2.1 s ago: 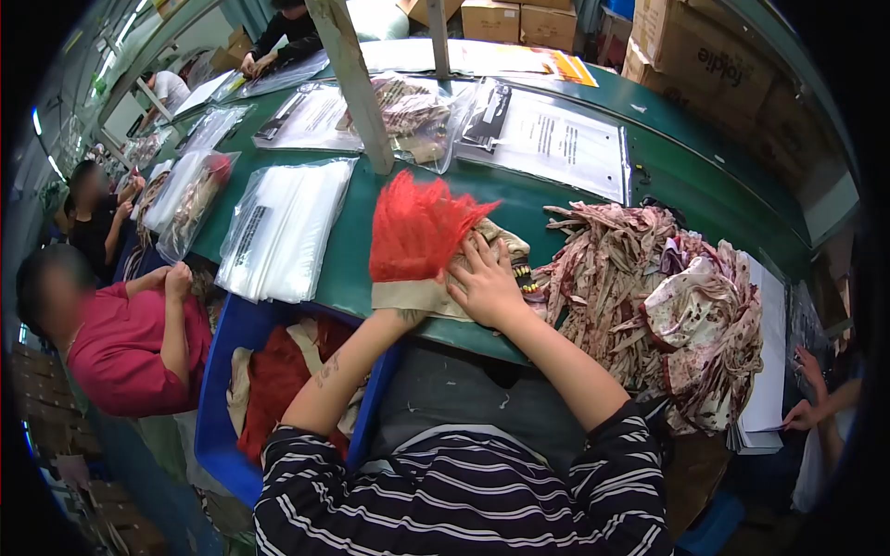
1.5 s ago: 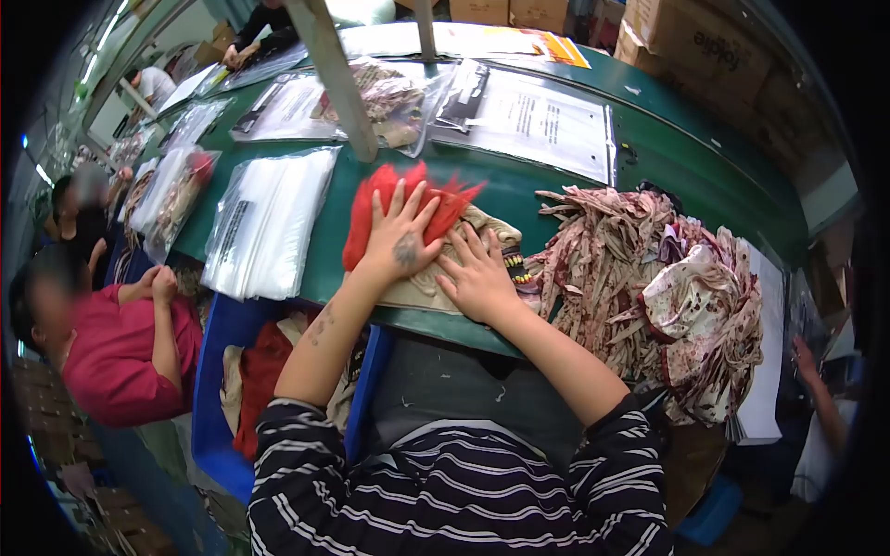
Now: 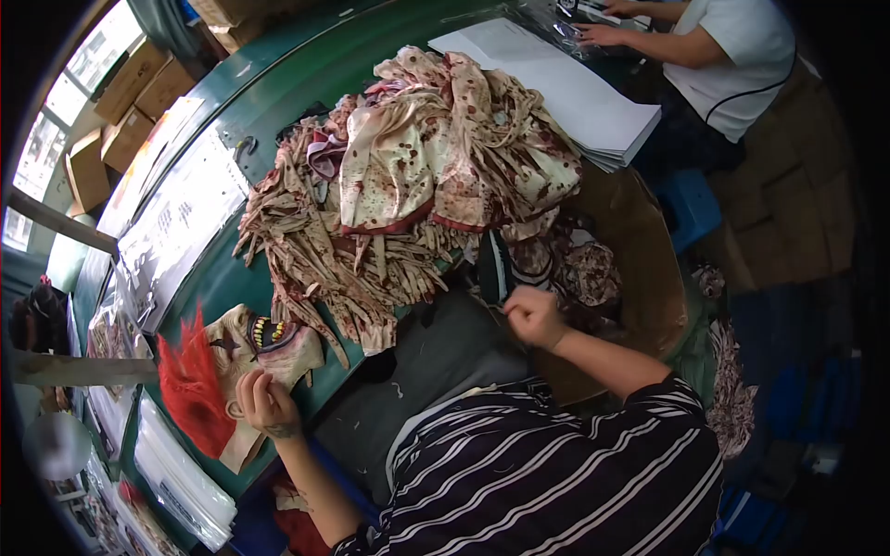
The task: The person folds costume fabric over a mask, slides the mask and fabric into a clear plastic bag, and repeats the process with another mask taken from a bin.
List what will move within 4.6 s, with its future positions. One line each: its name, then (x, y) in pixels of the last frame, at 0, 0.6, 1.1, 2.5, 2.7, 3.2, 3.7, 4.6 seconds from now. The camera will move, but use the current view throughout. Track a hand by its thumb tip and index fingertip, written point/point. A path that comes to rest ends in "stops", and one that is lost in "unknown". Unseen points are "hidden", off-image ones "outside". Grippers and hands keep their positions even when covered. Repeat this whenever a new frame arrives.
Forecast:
blood-spattered satin collar with red trim: (406, 164) (406, 164) (406, 164) (431, 160) (411, 169) (415, 313) (359, 424) (325, 465)
left hand: (270, 382)/(270, 376) (272, 376)/(273, 371) (271, 374)/(270, 370) (272, 376)/(270, 373) (272, 376)/(271, 373) (317, 390)/(300, 368) (322, 461)/(310, 431) (332, 503)/(322, 473)
right hand: (513, 311)/(508, 312) (518, 302)/(523, 291) (546, 246)/(545, 253) (352, 199)/(318, 180) (312, 257)/(304, 231) (298, 450)/(279, 447) (360, 467)/(338, 472) (345, 446)/(334, 447)

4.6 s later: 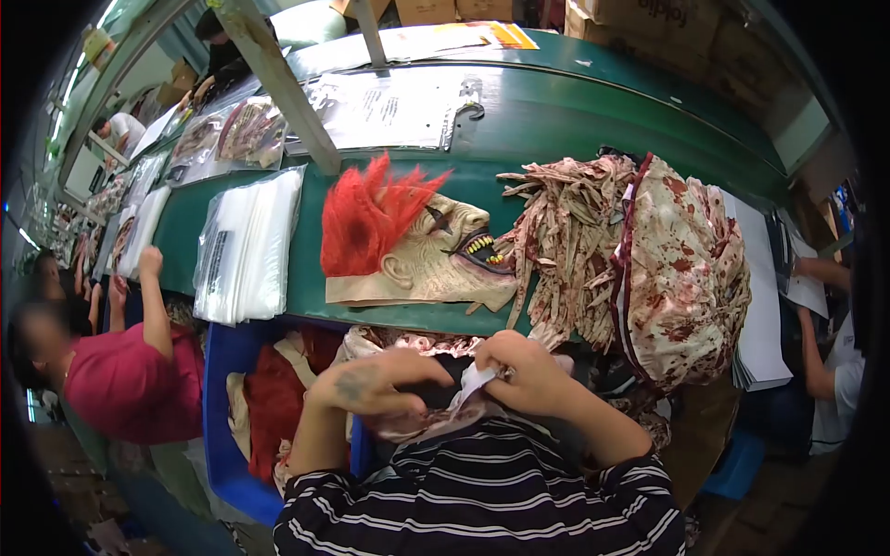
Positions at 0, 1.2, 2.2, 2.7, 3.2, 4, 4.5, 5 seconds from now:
blood-spattered satin collar with red trim: (434, 378) (455, 330) (449, 342) (455, 368) (397, 276) (431, 245) (498, 224) (498, 224)
left hand: (427, 412)/(444, 383) (412, 334)/(403, 314) (469, 384)/(447, 333) (451, 360)/(431, 332) (425, 222)/(403, 210) (428, 212)/(420, 202) (480, 202)/(476, 192) (603, 194)/(605, 166)
right hand: (488, 383)/(485, 375) (513, 320)/(506, 285) (479, 358)/(480, 310) (467, 358)/(458, 308) (457, 279)/(445, 263) (478, 276)/(482, 246) (539, 291)/(541, 272) (569, 298)/(567, 284)

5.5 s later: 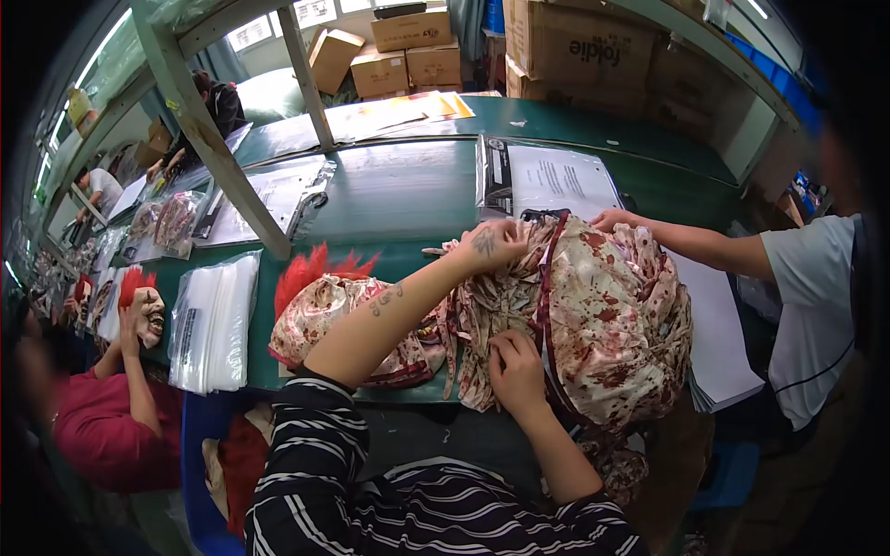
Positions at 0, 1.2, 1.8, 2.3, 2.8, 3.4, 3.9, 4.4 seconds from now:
black fabric piece with straps: (528, 222) (547, 164) (486, 89) (451, 209) (530, 415) (549, 463) (521, 417) (531, 420)
left hand: (518, 260)/(508, 252) (544, 181)/(547, 174) (499, 93)/(496, 76) (487, 217)/(463, 207) (518, 420)/(523, 417) (535, 460)/(554, 447) (514, 484)/(521, 480) (504, 476)/(512, 473)
right hand: (496, 352)/(494, 343) (496, 354)/(493, 342) (499, 341)/(496, 332) (498, 342)/(494, 332) (531, 410)/(514, 393) (570, 451)/(569, 452) (545, 397)/(544, 391) (538, 415)/(538, 418)

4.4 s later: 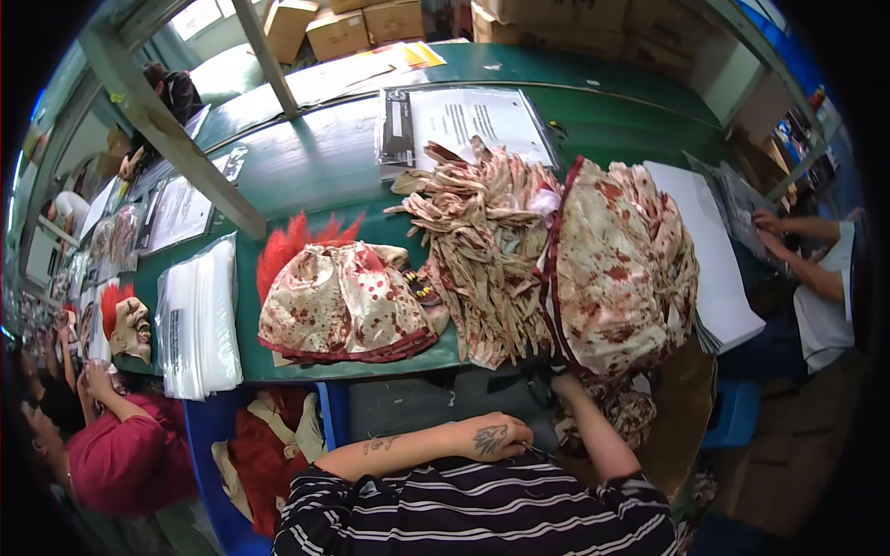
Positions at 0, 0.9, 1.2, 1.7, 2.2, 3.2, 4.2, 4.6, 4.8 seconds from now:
blood-spattered satin collar with red trim: (620, 267) (607, 261) (604, 264) (633, 256) (587, 200) stops
blood-stained costume glove: hidden hidden hidden hidden (417, 152) (417, 152) (417, 152) (455, 174) (457, 180)
bunch of blood-stained costume gloves: (456, 188) (456, 188) (456, 188) (456, 188) (456, 188) (484, 186) (510, 258) (495, 250) (495, 250)
left hand: (517, 449)/(525, 445) (576, 356)/(590, 308) (572, 346)/(586, 302) (560, 360)/(577, 324) (531, 346)/(535, 304) (526, 338)/(533, 295) (506, 349)/(517, 315) (528, 335)/(534, 296) (528, 333)/(530, 292)
right hand: (542, 370)/(543, 372) (545, 182)/(553, 146) (620, 284)/(627, 255) (649, 203)/(640, 186) (476, 169)/(486, 129) (501, 183)/(508, 180) (539, 272)/(509, 256) (474, 178)/(481, 153) (481, 179)/(484, 165)

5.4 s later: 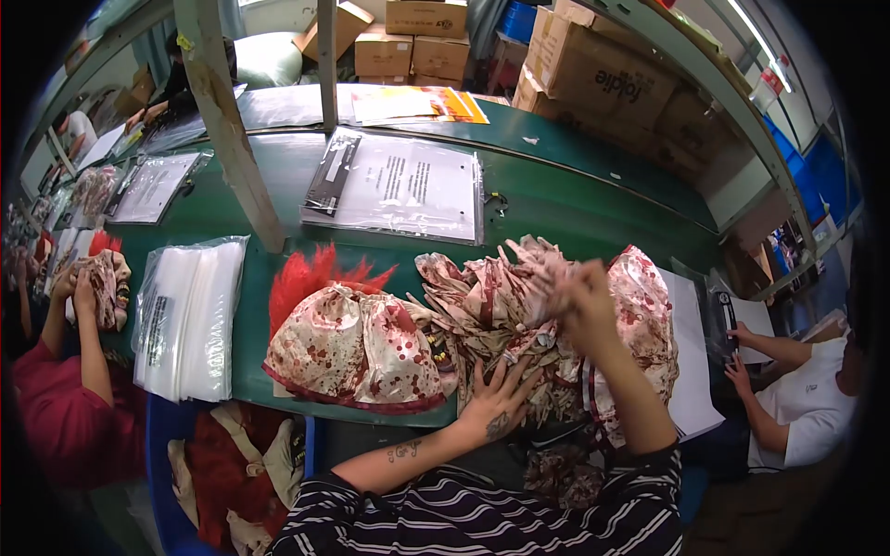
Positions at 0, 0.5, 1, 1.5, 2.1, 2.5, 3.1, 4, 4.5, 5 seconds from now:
blood-stained costume glove: (545, 278) (557, 326) (574, 337) (592, 341) (630, 359) (673, 442) (504, 464) (423, 439) (368, 371) (371, 326)
blood-stained costume glove: hidden (534, 343) (534, 343) (534, 343) (536, 338) (524, 352) (476, 439) (409, 421) (360, 362) (361, 322)
left hand: (528, 404)/(537, 369) (519, 413)/(524, 382) (526, 395)/(531, 362) (527, 388)/(534, 357) (523, 378)/(533, 359) (509, 379)/(513, 364) (465, 423)/(475, 411) (406, 457)/(403, 443) (360, 329)/(349, 301) (365, 318)/(350, 317)
right hand: (560, 301)/(561, 294) (544, 380)/(538, 368) (556, 370)/(562, 348) (583, 323)/(585, 316) (624, 329)/(624, 322) (645, 400)/(649, 393) (488, 436)/(496, 429) (450, 373)/(452, 361) (382, 412)/(379, 402) (387, 325)/(392, 301)

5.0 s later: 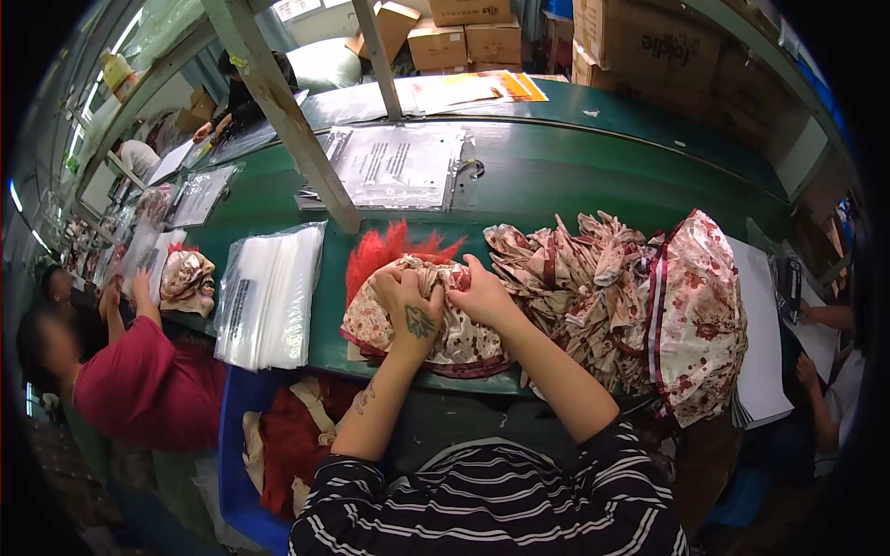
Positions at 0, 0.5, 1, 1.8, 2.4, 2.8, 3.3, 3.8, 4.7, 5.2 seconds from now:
blood-spattered satin collar with red trim: (426, 320) (422, 317) (421, 313) (443, 329) (435, 343) (403, 301) (415, 303) stops
left hand: (433, 284)/(419, 282) (438, 294)/(430, 296) (420, 298)/(414, 275) (476, 366)/(477, 325) (413, 380)/(426, 325) (365, 289)/(358, 252) (432, 316)/(419, 268) (431, 314)/(420, 267) (292, 316)/(274, 303) (311, 323)/(286, 308)
right hand: (455, 292)/(461, 269) (440, 286)/(449, 267) (437, 291)/(446, 264) (440, 314)/(453, 274) (446, 309)/(449, 264) (446, 323)/(447, 302) (457, 321)/(464, 287) (448, 323)/(445, 292) (447, 396)/(440, 394) (449, 391)/(442, 388)

